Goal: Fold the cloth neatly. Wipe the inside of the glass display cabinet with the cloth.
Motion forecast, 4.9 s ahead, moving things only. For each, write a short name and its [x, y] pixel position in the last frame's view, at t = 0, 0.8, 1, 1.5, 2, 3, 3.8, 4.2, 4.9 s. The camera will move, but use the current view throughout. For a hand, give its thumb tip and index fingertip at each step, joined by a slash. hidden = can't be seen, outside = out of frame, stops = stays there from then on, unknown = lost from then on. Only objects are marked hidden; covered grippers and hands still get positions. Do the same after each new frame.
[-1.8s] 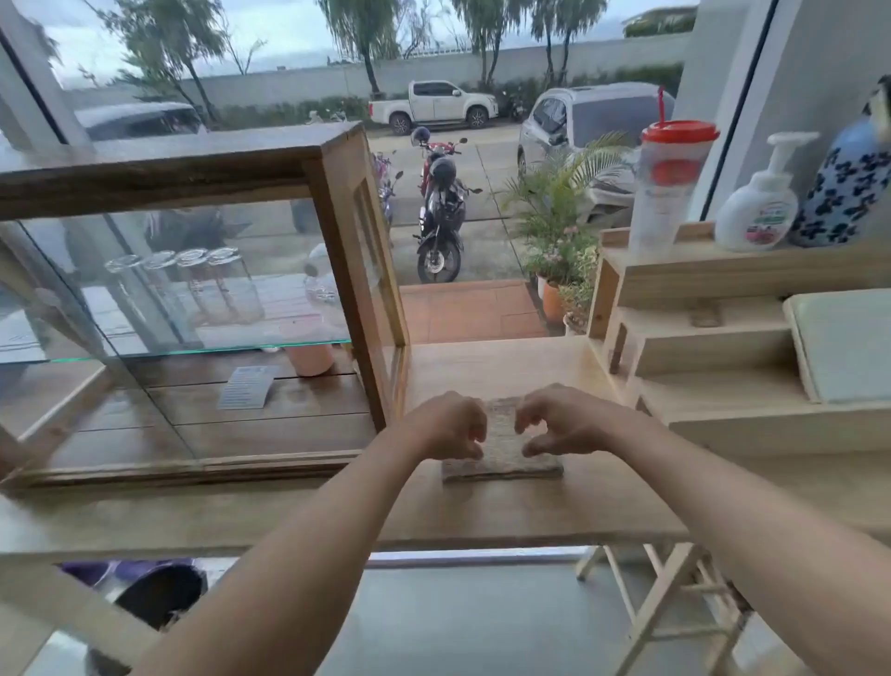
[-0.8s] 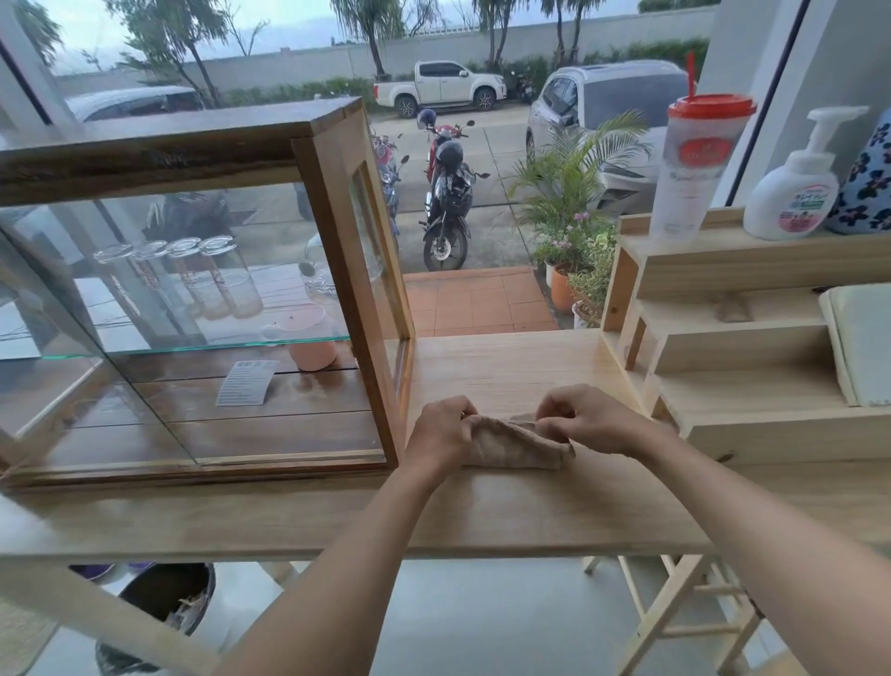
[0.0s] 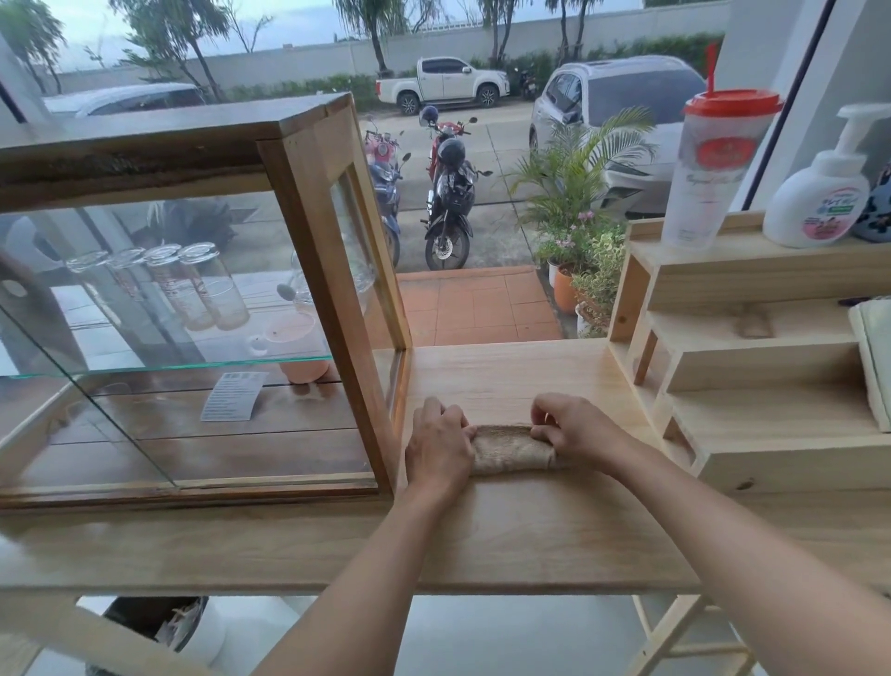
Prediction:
brown cloth: [510, 450] [517, 478] [515, 477] [345, 520] [43, 312] [240, 375] [226, 326] [238, 310] [248, 329]
left hand: [471, 416]/[465, 427] [474, 447]/[469, 453] [503, 480]/[485, 445] [350, 486]/[359, 483] outside [265, 399]/[294, 359] [254, 342]/[277, 300] [216, 347]/[219, 287] [248, 353]/[275, 312]
right hand: [534, 432]/[537, 427] [539, 450]/[531, 448] [527, 440]/[513, 443] [425, 417]/[439, 337] [294, 469]/[352, 379] [331, 478]/[371, 401] [328, 480]/[367, 400] [325, 477]/[363, 399] [323, 481]/[366, 393]

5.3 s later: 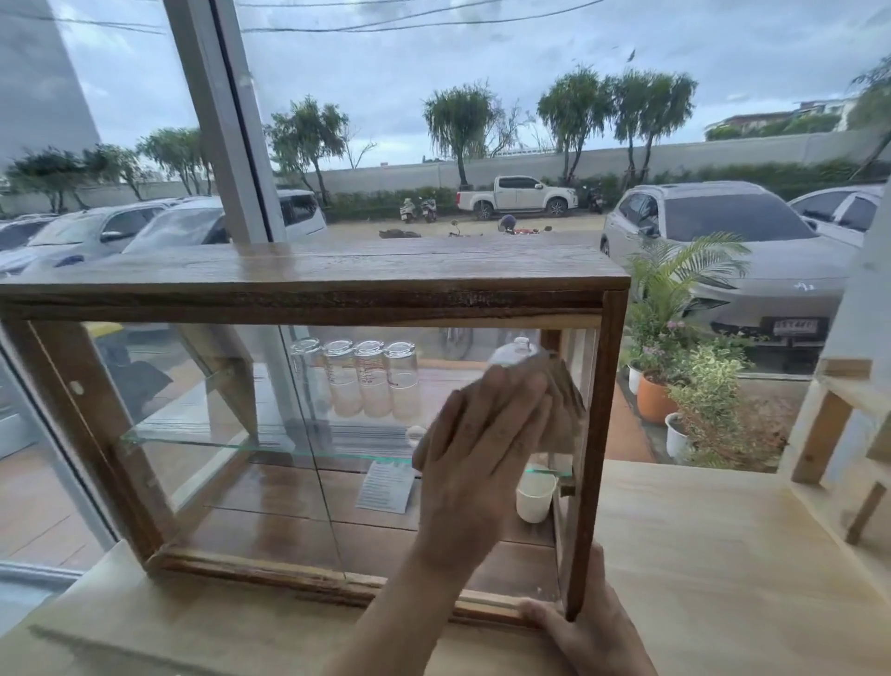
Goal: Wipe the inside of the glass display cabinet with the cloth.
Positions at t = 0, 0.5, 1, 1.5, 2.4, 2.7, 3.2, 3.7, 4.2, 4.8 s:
brown cloth: [526, 401] [426, 395] [420, 418] [378, 373] [436, 449] [350, 423] [452, 450] [408, 435] [395, 463] [466, 501]
left hand: [496, 425]/[530, 386] [412, 447]/[413, 390] [429, 460]/[410, 408] [371, 431]/[351, 374] [448, 493]/[426, 443] [362, 476]/[330, 425] [450, 496]/[446, 439] [388, 480]/[399, 428] [370, 495]/[397, 448] [466, 514]/[497, 485]
right hand: [520, 608]/[568, 512] [522, 610]/[576, 518] [513, 626]/[543, 516] [518, 611]/[553, 512] [504, 606]/[564, 496] [515, 611]/[553, 506] [517, 605]/[568, 517] [520, 605]/[559, 547] [525, 605]/[560, 550] [526, 603]/[560, 530]

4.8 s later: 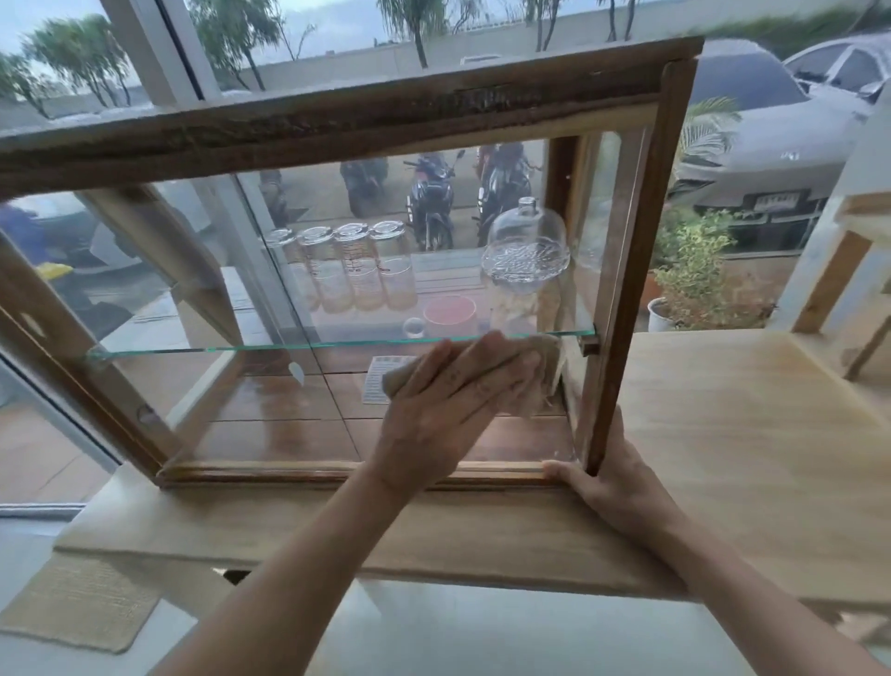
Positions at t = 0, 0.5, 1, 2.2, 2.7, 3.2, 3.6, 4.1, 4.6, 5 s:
brown cloth: [484, 374] [514, 445] [486, 454] [488, 452] [475, 436] [506, 430] [461, 433] [446, 461] [444, 445] [426, 448]
left hand: [485, 387]/[517, 353] [511, 457]/[558, 435] [476, 463]/[524, 445] [471, 459]/[523, 438] [420, 430]/[454, 396] [502, 453]/[494, 449] [466, 426]/[444, 426] [412, 450]/[399, 451] [417, 426]/[404, 428] [409, 440]/[396, 440]
right hand: [548, 466]/[577, 396] [552, 413]/[588, 337] [565, 388]/[591, 334] [555, 380]/[593, 318] [556, 380]/[595, 314] [558, 384]/[596, 329] stops

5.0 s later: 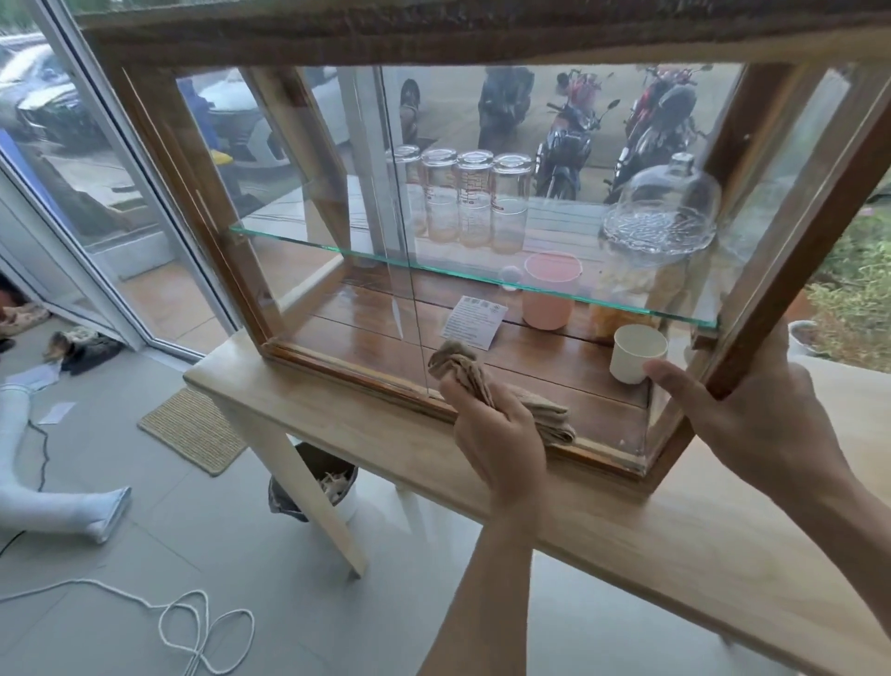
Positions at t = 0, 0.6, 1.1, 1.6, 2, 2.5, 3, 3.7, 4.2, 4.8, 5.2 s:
brown cloth: [490, 393] [520, 398] [468, 403] [576, 422] [550, 375] [464, 319] [485, 320] [548, 357] [429, 206] [316, 294] [314, 297]
left hand: [476, 380]/[464, 377] [525, 387]/[506, 377] [455, 397]/[440, 394] [573, 413]/[557, 407] [566, 374]/[544, 351] [483, 324]/[457, 302] [499, 324]/[481, 302] [548, 359]/[543, 342] [446, 234]/[429, 198] [329, 306]/[311, 285] [323, 313]/[313, 292]
right hand: [650, 364]/[717, 325] [647, 364]/[720, 307] [652, 365]/[724, 298] [652, 364]/[728, 297] [648, 366]/[716, 295] [653, 368]/[723, 294] [644, 388]/[700, 334] [601, 444]/[649, 427] [600, 446]/[648, 416] [610, 470]/[645, 479] [384, 433]/[434, 367]

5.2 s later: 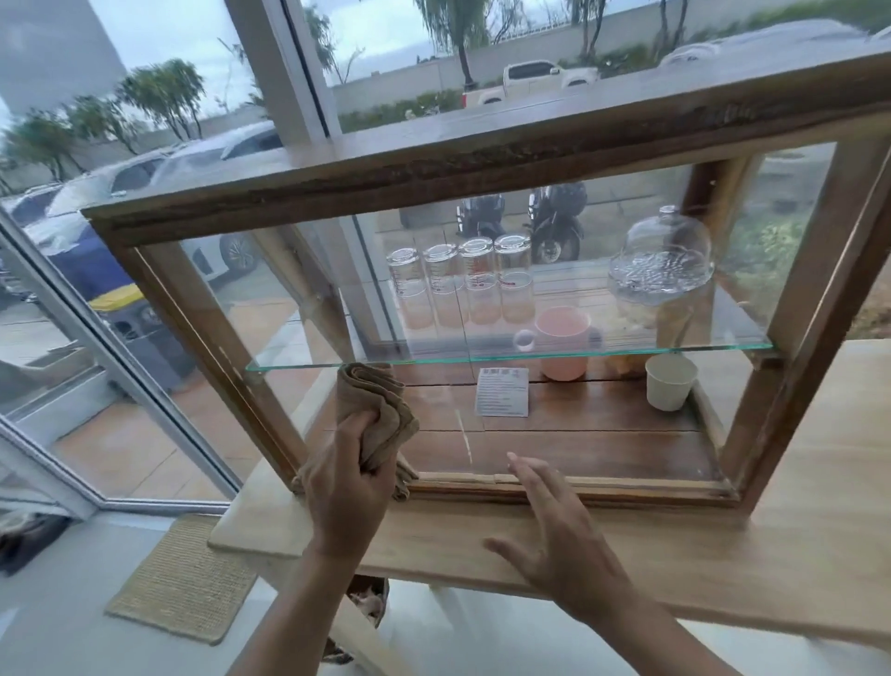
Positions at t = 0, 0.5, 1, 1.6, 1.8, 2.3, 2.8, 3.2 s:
brown cloth: [373, 420] [416, 464] [446, 440] [408, 450] [438, 464] [384, 385] [402, 366] [424, 361]
left hand: [385, 433]/[372, 415] [415, 473]/[432, 469] [438, 446]/[466, 432] [412, 455]/[429, 444] [436, 466]/[458, 458] [381, 404]/[390, 375] [415, 386]/[392, 346] [438, 384]/[418, 339]
right hand: [483, 543]/[505, 455] [447, 546]/[483, 462] [449, 548]/[480, 465] [448, 545]/[483, 464] [450, 544]/[482, 463] [451, 548]/[481, 465] [444, 555]/[480, 465] [439, 555]/[475, 462]

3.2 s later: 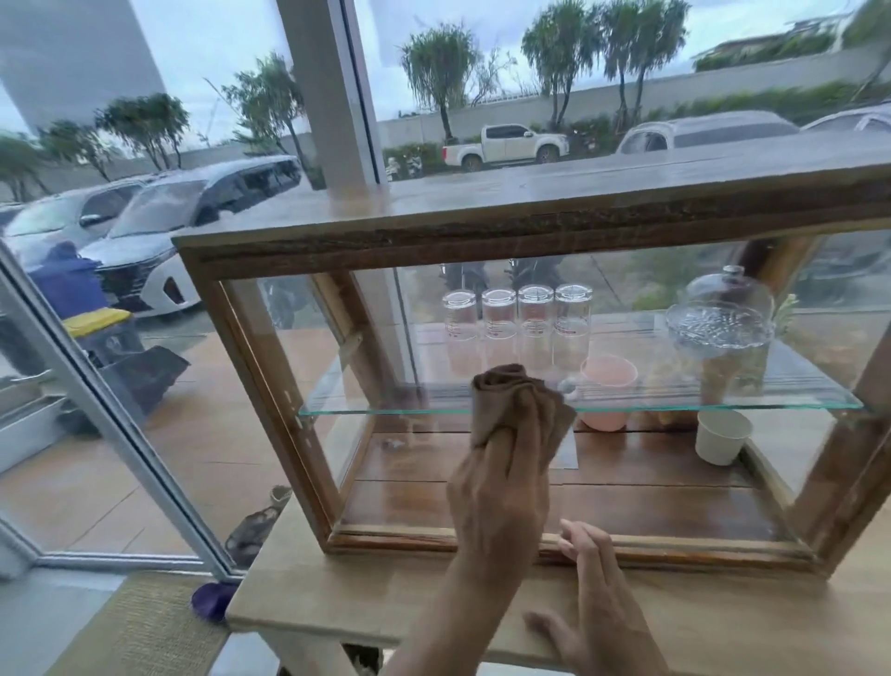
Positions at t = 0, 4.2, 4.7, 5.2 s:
brown cloth: [518, 411] hidden [278, 402] [372, 459]

